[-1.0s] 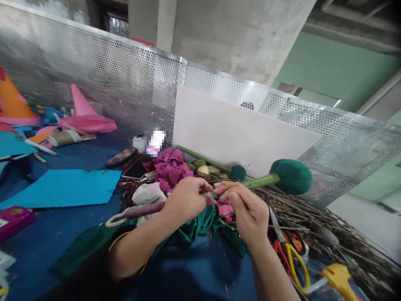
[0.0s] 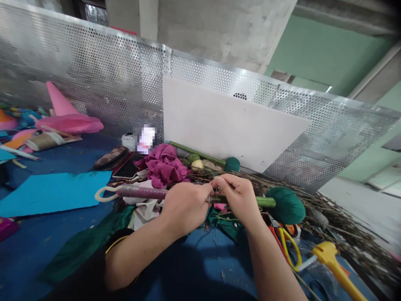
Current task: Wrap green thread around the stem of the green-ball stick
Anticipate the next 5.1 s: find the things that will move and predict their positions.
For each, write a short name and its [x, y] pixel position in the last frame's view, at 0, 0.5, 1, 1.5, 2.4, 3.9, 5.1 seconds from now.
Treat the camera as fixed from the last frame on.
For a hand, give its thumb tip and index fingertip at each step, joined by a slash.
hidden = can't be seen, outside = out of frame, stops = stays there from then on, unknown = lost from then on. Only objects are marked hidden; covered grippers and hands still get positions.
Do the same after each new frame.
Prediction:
stick with green velvet ball and loop handle: [213, 199] [217, 197] [204, 185] [207, 184] [208, 179] [206, 193] [210, 199]
green thread: [213, 192] [217, 190] [236, 178] [227, 182] [206, 189] [208, 190] [214, 195]
left hand: [203, 201]/[209, 195] [208, 200]/[215, 198] [195, 187]/[201, 180] [199, 191]/[202, 183] [204, 189]/[204, 180] [201, 199]/[203, 194] [204, 203]/[205, 199]
right hand: [217, 179]/[212, 189] [216, 178]/[212, 190] [271, 177]/[269, 186] unknown

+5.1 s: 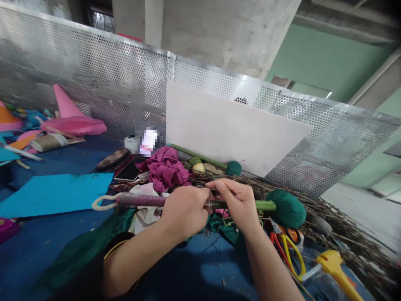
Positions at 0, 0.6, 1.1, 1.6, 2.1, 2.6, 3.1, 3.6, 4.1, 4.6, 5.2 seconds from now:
stick with green velvet ball and loop handle: [212, 203] [220, 202] [202, 182] [204, 181] [205, 175] [210, 180] [209, 185] [211, 196] [217, 201] [220, 199] [206, 186]
green thread: [216, 199] [227, 212] [249, 177] [248, 183] [205, 190] [211, 191] [206, 194] [214, 191] [218, 193] [221, 191] [243, 178]
left hand: [206, 208]/[207, 203] [211, 204]/[217, 203] [192, 185]/[198, 179] [199, 190]/[202, 186] [200, 185]/[201, 177] [206, 191]/[204, 179] [202, 192]/[203, 187] [203, 202]/[206, 198] [205, 201]/[209, 201] [214, 202]/[218, 200] [195, 188]/[202, 182]
right hand: [216, 183]/[207, 188] [217, 180]/[209, 189] [310, 174]/[306, 184] [275, 174]/[274, 178] [203, 197]/[201, 210] [225, 189]/[219, 209] [216, 194]/[207, 209] [222, 181]/[211, 189] [219, 177]/[211, 185] [220, 177]/[212, 186] [295, 174]/[290, 181]

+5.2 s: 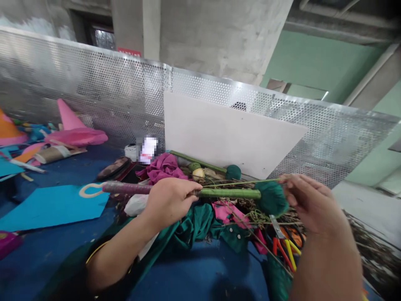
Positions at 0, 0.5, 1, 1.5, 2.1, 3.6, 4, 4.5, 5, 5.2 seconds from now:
stick with green velvet ball and loop handle: [204, 192] [207, 195] [203, 181] [206, 187] [207, 188] [218, 206] [219, 206] [203, 192] [208, 192] [210, 189]
green thread: [241, 183] [250, 208] [203, 193] [206, 201] [201, 200] [220, 198] [218, 199] [245, 184] [234, 198] [229, 205]
left hand: [194, 195]/[200, 188] [201, 203]/[203, 195] [198, 192]/[197, 184] [205, 203]/[206, 191] [201, 199]/[203, 189] [210, 208]/[214, 205] [209, 207]/[217, 204] [193, 196]/[200, 189] [199, 200]/[202, 193] [205, 199]/[205, 193]
right hand: [291, 177]/[288, 185] [260, 173]/[258, 172] [206, 196]/[204, 208] [222, 192]/[219, 215] [213, 201]/[207, 220] [219, 185]/[216, 197] [218, 187]/[219, 201] [290, 178]/[286, 181] unknown

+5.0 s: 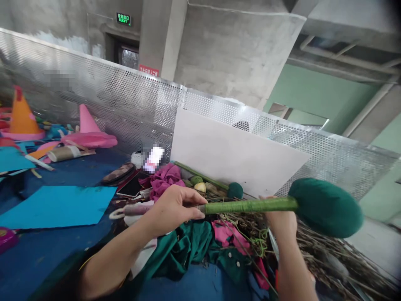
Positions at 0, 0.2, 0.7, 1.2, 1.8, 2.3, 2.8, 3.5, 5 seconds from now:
stick with green velvet ball and loop handle: [213, 208] [216, 206] [217, 205] [218, 208] [214, 207] [211, 200] [212, 197] [210, 203] [219, 225]
green thread: [238, 219] [232, 225] [212, 214] [216, 215] [216, 216] [209, 210] [212, 210] [210, 214] [223, 215]
left hand: [204, 216]/[207, 209] [210, 216]/[210, 209] [210, 216]/[211, 212] [213, 210]/[210, 212] [210, 208]/[210, 209] [208, 207]/[207, 202] [204, 206]/[208, 198] [202, 210]/[206, 203] [209, 225]/[214, 222]

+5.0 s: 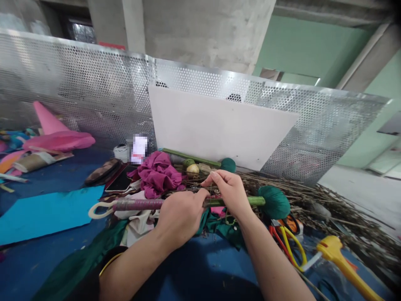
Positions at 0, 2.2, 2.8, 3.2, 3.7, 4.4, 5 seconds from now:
stick with green velvet ball and loop handle: [209, 202] [195, 182] [200, 183] [198, 191] [205, 196] [210, 198] [187, 179]
green thread: [210, 192] [194, 194] [199, 195] [197, 199] [202, 191] [206, 191] [230, 179]
left hand: [199, 204]/[204, 200] [191, 191]/[195, 186] [195, 196]/[199, 186] [192, 198]/[196, 191] [193, 202]/[197, 201] [199, 200]/[207, 199] [172, 183]/[182, 178]
right hand: [211, 173]/[205, 185] [205, 195]/[199, 214] [200, 208]/[199, 218] [206, 190]/[201, 203] [207, 182]/[201, 192] [205, 182]/[202, 194] [264, 179]/[270, 188]

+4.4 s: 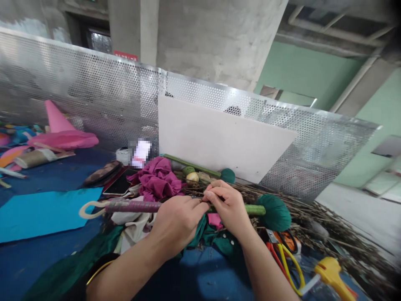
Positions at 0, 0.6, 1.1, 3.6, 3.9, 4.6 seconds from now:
stick with green velvet ball and loop handle: [210, 208] [189, 187] [170, 198] [142, 193] [144, 189] [137, 192]
green thread: [207, 201] [231, 190] [228, 205] hidden outside [206, 226]
left hand: [199, 209]/[207, 209] [174, 190]/[184, 186] [161, 205]/[167, 193] [135, 196]/[139, 188] [136, 193]/[137, 189] [126, 196]/[131, 191]
right hand: [206, 191]/[202, 203] [264, 192]/[269, 202] [255, 197]/[249, 198] unknown

